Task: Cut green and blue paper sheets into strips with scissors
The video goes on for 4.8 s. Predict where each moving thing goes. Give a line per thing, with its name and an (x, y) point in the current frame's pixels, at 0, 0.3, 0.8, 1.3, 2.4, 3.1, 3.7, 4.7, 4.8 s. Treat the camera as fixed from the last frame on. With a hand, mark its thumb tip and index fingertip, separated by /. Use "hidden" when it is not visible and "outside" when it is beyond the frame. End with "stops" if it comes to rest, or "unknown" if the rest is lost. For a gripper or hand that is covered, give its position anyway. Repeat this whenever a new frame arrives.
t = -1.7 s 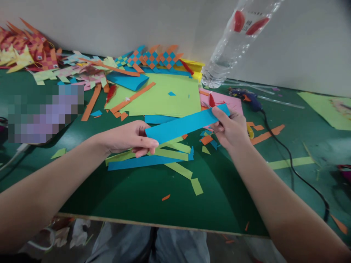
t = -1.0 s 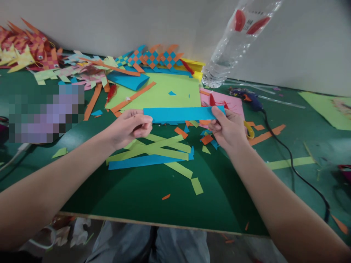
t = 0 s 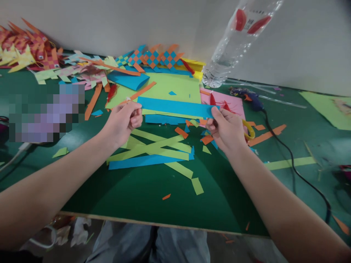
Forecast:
wide blue paper strip: (177, 107) (175, 108) (182, 100) (169, 91) (147, 106) (147, 106) (157, 112) (167, 101) (168, 105)
left hand: (145, 106)/(135, 116) (142, 100)/(133, 114) (131, 93)/(132, 116) (168, 128)/(167, 130) (170, 132)/(157, 143) (171, 132)/(156, 142) (172, 141)/(166, 146) (180, 149)/(164, 160) (180, 150)/(167, 161)
right hand: (208, 104)/(212, 116) (205, 107)/(212, 117) (208, 106)/(209, 113) (181, 130)/(185, 126) (173, 137)/(177, 143) (174, 139)/(178, 145) (174, 142)/(176, 147) (176, 136)/(180, 143) (177, 135)/(180, 142)

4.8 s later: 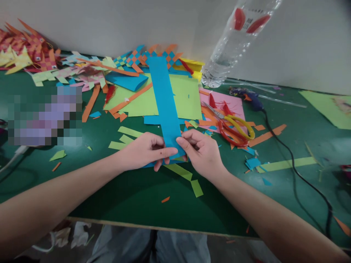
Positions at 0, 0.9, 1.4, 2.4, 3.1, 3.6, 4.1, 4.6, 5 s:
wide blue paper strip: (166, 106) (170, 105) (165, 110) (160, 119) (157, 122) (160, 124) (156, 113) (163, 117) (159, 144)
left hand: (179, 152)/(166, 163) (179, 151)/(163, 160) (176, 140)/(161, 151) (178, 142)/(158, 154) (174, 134)/(149, 149) (170, 129)/(156, 148) (142, 97)/(137, 108) (116, 86)/(108, 81) (158, 128)/(166, 122)
right hand: (175, 137)/(179, 144) (176, 135)/(180, 145) (174, 137)/(180, 145) (170, 146)/(176, 154) (170, 149)/(181, 157) (169, 149)/(184, 157) (181, 130)/(185, 127) (193, 117)/(195, 122) (179, 132)/(180, 126)

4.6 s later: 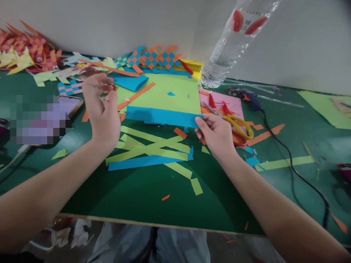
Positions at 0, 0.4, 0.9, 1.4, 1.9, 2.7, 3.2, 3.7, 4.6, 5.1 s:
wide blue paper strip: (163, 117) (159, 143) (165, 143) (166, 141) (165, 140) (164, 140) stops
scissors with red and yellow handles: (229, 121) (229, 121) (229, 121) (228, 121) (235, 115) (213, 141) (214, 140) (210, 142) (207, 141) (204, 141)
left hand: (118, 86)/(109, 81) (158, 127)/(166, 122) (167, 152)/(179, 138) (163, 145)/(175, 136) (164, 141)/(174, 132) (160, 136)/(173, 133) (160, 137)/(174, 133) (158, 139)/(173, 137) stops
right hand: (193, 117)/(194, 122) (179, 131)/(180, 125) (229, 108)/(227, 107) (225, 127)/(229, 124) (232, 127)/(241, 113) (217, 152)/(210, 137) (219, 149)/(211, 135) (216, 150)/(208, 134) (213, 148)/(206, 134) (210, 149)/(203, 135)

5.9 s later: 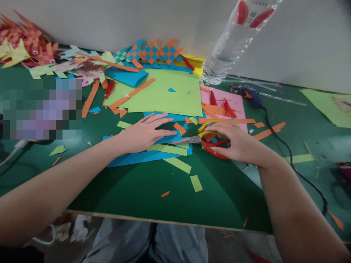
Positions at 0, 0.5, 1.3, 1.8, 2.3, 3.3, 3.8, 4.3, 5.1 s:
wide blue paper strip: (163, 140) (163, 139) (163, 137) (159, 134) (160, 132) (163, 139) stops
scissors with red and yellow handles: (202, 140) (203, 140) (205, 140) (212, 135) (213, 137) (198, 142) (199, 142) (199, 142) (196, 144)
left hand: (160, 135)/(175, 134) (162, 135)/(174, 135) (163, 133)/(175, 131) (160, 130)/(169, 124) (160, 128)/(164, 119) (162, 132)/(175, 131) stops
right hand: (209, 147)/(202, 134) (208, 148)/(202, 134) (209, 148)/(205, 135) (214, 148)/(214, 130) (214, 149)/(212, 134) (203, 153)/(198, 134) (205, 150)/(199, 134) (205, 151)/(199, 135) (200, 153)/(195, 139)

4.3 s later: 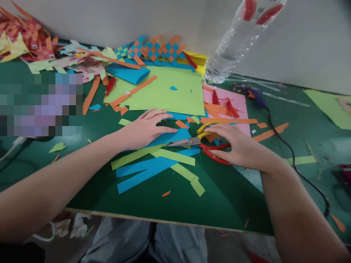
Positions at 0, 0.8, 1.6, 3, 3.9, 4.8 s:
wide blue paper strip: (163, 139) (166, 138) (171, 139) stops
left hand: (161, 131)/(175, 131) (162, 132)/(176, 133) (165, 137)/(177, 135) (171, 134)/(175, 130) (166, 136)/(177, 133) (168, 136)/(178, 132)

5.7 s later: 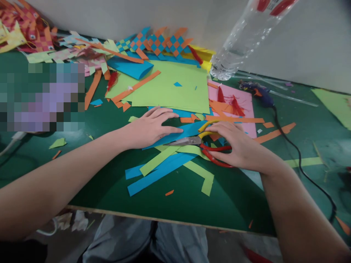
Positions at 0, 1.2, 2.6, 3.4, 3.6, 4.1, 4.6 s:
scissors with red and yellow handles: (202, 141) (197, 144) (186, 148) (180, 150) (182, 155) (227, 116) (225, 117)
left hand: (165, 130)/(180, 132) (164, 130)/(180, 132) (164, 131)/(179, 132) (166, 131)/(180, 132) (168, 132)/(180, 132) (163, 130)/(171, 125) (168, 139)/(170, 125)
right hand: (207, 151)/(203, 135) (203, 152)/(198, 140) (193, 156)/(189, 143) (187, 160)/(183, 145) (192, 162)/(185, 146) (226, 124)/(233, 113) (224, 128)/(234, 113)

